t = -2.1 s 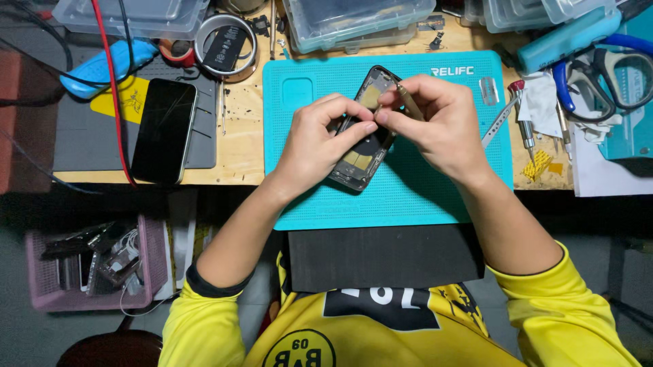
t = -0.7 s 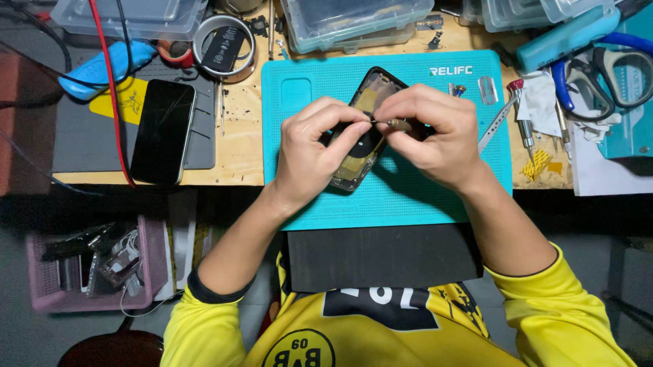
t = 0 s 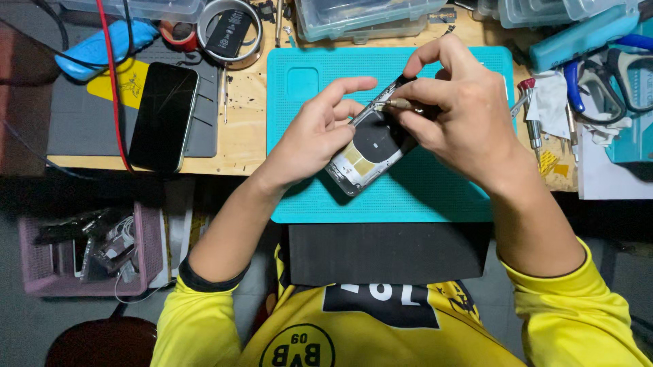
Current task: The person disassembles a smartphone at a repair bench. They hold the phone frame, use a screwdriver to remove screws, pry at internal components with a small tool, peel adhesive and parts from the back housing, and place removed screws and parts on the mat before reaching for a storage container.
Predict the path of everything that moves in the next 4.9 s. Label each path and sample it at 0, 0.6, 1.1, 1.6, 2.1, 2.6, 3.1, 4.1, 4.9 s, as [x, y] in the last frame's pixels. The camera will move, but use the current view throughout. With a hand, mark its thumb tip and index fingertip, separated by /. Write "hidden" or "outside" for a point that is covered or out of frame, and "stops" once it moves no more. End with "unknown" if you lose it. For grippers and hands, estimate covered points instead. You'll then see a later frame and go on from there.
open smartphone back housing: [373, 138] [376, 135] [372, 142] [371, 143] [375, 138] [377, 133] [365, 145] [371, 151] [367, 145]
brass precision screwdriver: [406, 105] [393, 117] [382, 117] [379, 116] [383, 117] [441, 134] stops
metal tweezers: [517, 106] [517, 106] [517, 106] [517, 106] [517, 106] [480, 94] [461, 87] [466, 85] [453, 107]
left hand: [352, 134]/[375, 83] [358, 132]/[385, 89] [356, 134]/[384, 90] [358, 128]/[381, 90] [368, 115]/[378, 92] [357, 115]/[368, 101] [347, 131]/[354, 114] [348, 127]/[351, 122] [344, 129]/[339, 122]
right hand: [398, 110]/[396, 95] [392, 123]/[386, 106] [381, 123]/[377, 111] [376, 121]/[374, 111] [380, 121]/[378, 109] [464, 90]/[462, 81] [445, 86]/[447, 76] [454, 85]/[459, 76] [443, 109]/[443, 97]

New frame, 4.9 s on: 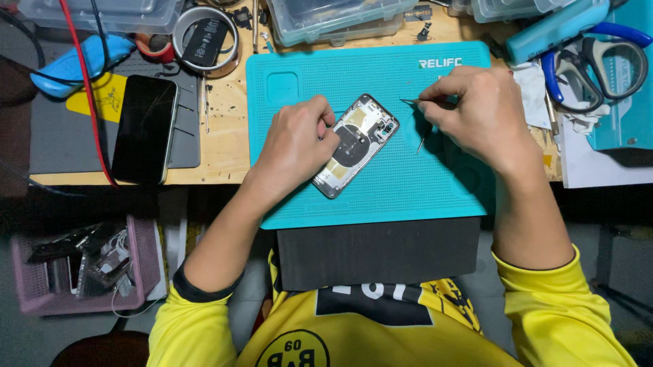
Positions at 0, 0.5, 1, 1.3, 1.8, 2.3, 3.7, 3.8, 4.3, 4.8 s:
open smartphone back housing: [354, 146] [361, 149] [365, 150] [362, 150] [362, 151] [362, 151] [360, 149] [360, 149] [359, 127] [359, 118]
brass precision screwdriver: [424, 134] [436, 103] [423, 127] [420, 129] [419, 129] [419, 129] [406, 127] [406, 126] [405, 130] [389, 120]
metal tweezers: [435, 104] hidden hidden hidden hidden hidden [503, 109] stops
left hand: [330, 131]/[325, 125] [337, 139]/[338, 122] [370, 129]/[368, 108] [370, 130]/[364, 120] [365, 129]/[362, 122] [366, 130]/[363, 123] [343, 134]/[333, 129] [342, 133]/[334, 128] [334, 119]/[338, 110] [336, 105]/[348, 96]
right hand: [427, 106]/[426, 94] [426, 102]/[429, 90] [414, 131]/[409, 121] [414, 131]/[406, 124] [412, 132]/[404, 124] [411, 133]/[404, 122] [391, 129]/[392, 119] [391, 129]/[391, 117] [390, 128]/[393, 116] [389, 129]/[386, 110]

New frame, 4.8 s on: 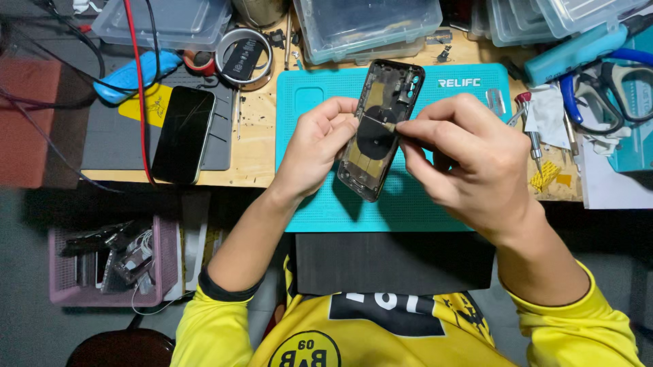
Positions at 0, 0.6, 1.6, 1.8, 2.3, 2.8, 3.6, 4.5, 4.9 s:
brass precision screwdriver: [406, 131] [388, 127] stops
right hand: [406, 140]/[404, 122] [394, 141]/[391, 129] [387, 143]/[386, 128] [382, 139]/[384, 128] [382, 140]/[390, 120] [387, 131]/[390, 117] [383, 138]/[389, 122] stops

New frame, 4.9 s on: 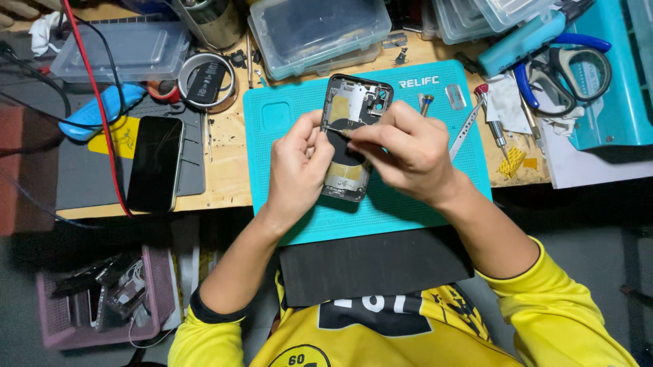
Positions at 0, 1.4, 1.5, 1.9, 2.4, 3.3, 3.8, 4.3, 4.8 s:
open smartphone back housing: [354, 138] [309, 108] [307, 109] [301, 110] [307, 111] [305, 112] [344, 114] [344, 118] [338, 120]
brass precision screwdriver: [356, 136] [414, 146] [414, 146] [414, 146] [414, 146] [424, 119] [414, 144] [407, 146] [400, 145]
metal tweezers: [465, 129] [428, 112] [428, 109] [428, 111] [429, 109] hidden hidden hidden hidden
left hand: [328, 131]/[338, 114] [305, 143]/[317, 112] [305, 142]/[313, 110] [303, 148]/[300, 111] [307, 148]/[308, 113] [320, 140]/[320, 117] [361, 155]/[355, 139] [357, 154]/[352, 145] [350, 150]/[345, 145]
right hand: [352, 144]/[353, 130] [418, 112]/[424, 104] [418, 110]/[424, 103] [421, 113]/[421, 102] [423, 114]/[425, 102] [416, 122]/[415, 113] [403, 148]/[396, 135] [393, 151]/[386, 137] [391, 151]/[383, 136]

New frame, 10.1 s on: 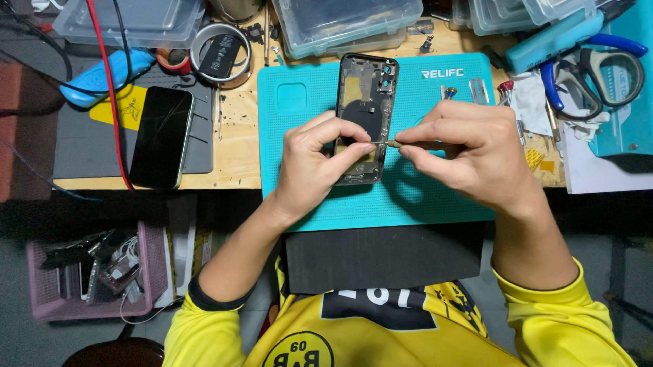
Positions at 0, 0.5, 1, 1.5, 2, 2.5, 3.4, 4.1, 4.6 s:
brass precision screwdriver: [417, 146] [416, 145] [420, 140] [396, 133] [376, 133] stops
left hand: [370, 146]/[365, 140] [370, 148]/[366, 139] [358, 147]/[356, 102] [344, 140]/[314, 57] [345, 143]/[334, 63] [347, 143]/[336, 66] stops
right hand: [408, 148]/[404, 135] [406, 150]/[403, 135] [412, 143]/[409, 128] [394, 139]/[392, 123] [380, 143]/[376, 128] stops

